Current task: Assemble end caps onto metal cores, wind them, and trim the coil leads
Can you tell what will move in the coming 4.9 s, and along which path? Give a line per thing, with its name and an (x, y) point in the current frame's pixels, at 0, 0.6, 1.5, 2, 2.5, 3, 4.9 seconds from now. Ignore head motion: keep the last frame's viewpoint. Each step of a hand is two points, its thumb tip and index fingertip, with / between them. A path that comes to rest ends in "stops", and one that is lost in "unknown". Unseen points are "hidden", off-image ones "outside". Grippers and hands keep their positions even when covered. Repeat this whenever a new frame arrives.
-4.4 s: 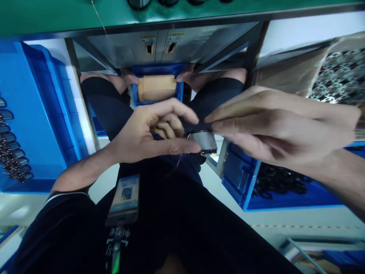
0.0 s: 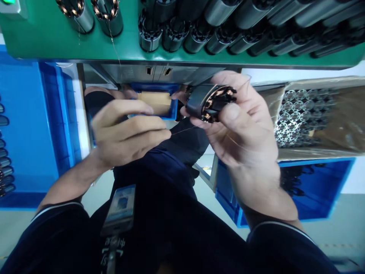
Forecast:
copper-wound stator core: (210, 103) (190, 111) (172, 120) (165, 120) (168, 117) (156, 114) (160, 145)
right hand: (197, 110)/(195, 86) (184, 126)/(179, 89) (166, 139)/(178, 95) (220, 101)/(217, 96) (152, 146)/(156, 119) (172, 120)/(171, 121) (207, 141)/(202, 125)

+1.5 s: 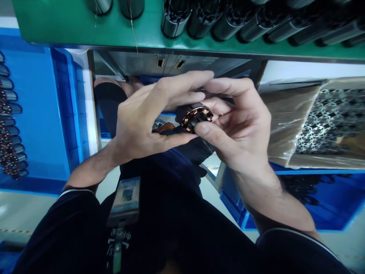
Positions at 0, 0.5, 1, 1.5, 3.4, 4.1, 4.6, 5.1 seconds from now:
copper-wound stator core: (195, 116) (188, 115) (190, 112) (177, 108) (176, 142) (160, 130) outside outside
left hand: (205, 143)/(211, 74) (213, 135)/(206, 104) (250, 140)/(206, 100) (203, 122)/(206, 114) (182, 148)/(189, 139) (162, 133)/(165, 123) outside outside
right hand: (186, 137)/(206, 87) (265, 95)/(257, 89) (167, 144)/(171, 114) (193, 115)/(190, 116) (234, 141)/(226, 123) unknown

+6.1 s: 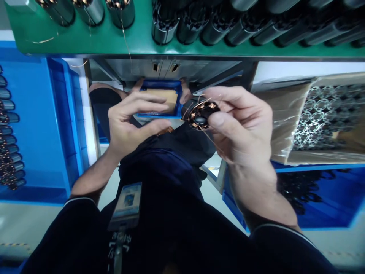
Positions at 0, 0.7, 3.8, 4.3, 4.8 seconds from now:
copper-wound stator core: (201, 114) (188, 131) (178, 133) (177, 137) (174, 141)
left hand: (177, 123)/(167, 115) (185, 128)/(184, 127) (189, 154)/(192, 130) (191, 134)/(189, 118) (177, 148)/(185, 137)
right hand: (200, 115)/(206, 94) (184, 141)/(195, 115) (204, 137)/(209, 121) (218, 111)/(233, 120) (200, 144)/(225, 148)

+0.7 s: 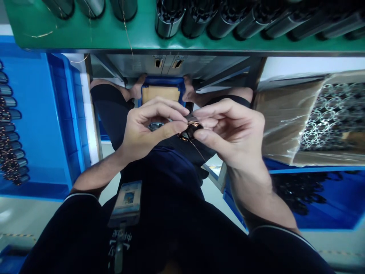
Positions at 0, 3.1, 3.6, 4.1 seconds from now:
copper-wound stator core: (191, 129) (181, 132) (179, 136) (176, 140)
left hand: (188, 126)/(187, 125) (192, 153)/(196, 129) (194, 133)/(192, 116) (179, 146)/(187, 136)
right hand: (187, 140)/(199, 112) (208, 137)/(215, 119) (224, 109)/(240, 118) (203, 143)/(230, 147)

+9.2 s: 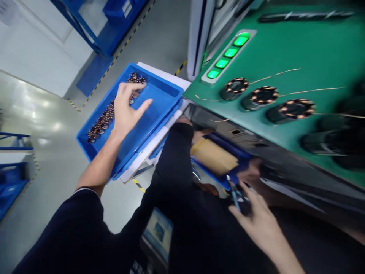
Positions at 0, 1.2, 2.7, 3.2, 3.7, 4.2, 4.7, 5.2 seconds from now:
copper-wound stator core: (260, 97) (260, 97) (260, 97) (260, 97) (260, 97) (261, 92) (261, 193) (266, 205)
copper-wound stator core: (235, 88) (266, 201) (252, 164) (115, 121) hidden hidden hidden hidden
wire cutters with light blue handles: (237, 194) (292, 233) (267, 189) (245, 182) (246, 186) (247, 191) (285, 232) (293, 244)
left hand: (155, 103)/(143, 91) (287, 234)/(270, 219) (273, 171)/(244, 166) (125, 118)/(120, 119) (126, 113)/(116, 110) (266, 109)/(271, 101) (305, 231)/(281, 196) outside/(272, 220)
right hand: (233, 200)/(236, 180) (272, 238)/(269, 201) (249, 195)/(264, 173) (235, 182)/(259, 167) unknown

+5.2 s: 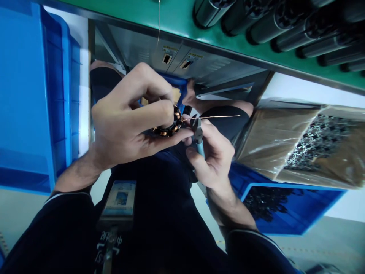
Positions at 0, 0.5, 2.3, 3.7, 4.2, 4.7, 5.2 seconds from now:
copper-wound stator core: (167, 119) (176, 99) outside hidden hidden hidden hidden
copper-wound stator core: outside outside outside (166, 114) (165, 114) (180, 99) (179, 95)
wire cutters with light blue handles: (197, 137) (189, 125) (178, 111) (197, 128) (195, 125) (187, 126) (189, 122)
left hand: (204, 155)/(172, 131) (207, 92)/(182, 92) outside (196, 136)/(168, 124) (186, 122)/(165, 119) (203, 102)/(175, 106) (195, 93)/(175, 103)
right hand: (187, 146)/(178, 122) (177, 131)/(184, 100) (171, 115)/(172, 97) (188, 143)/(179, 114) (183, 134)/(172, 119) (175, 130)/(178, 106) (175, 126)/(181, 100)

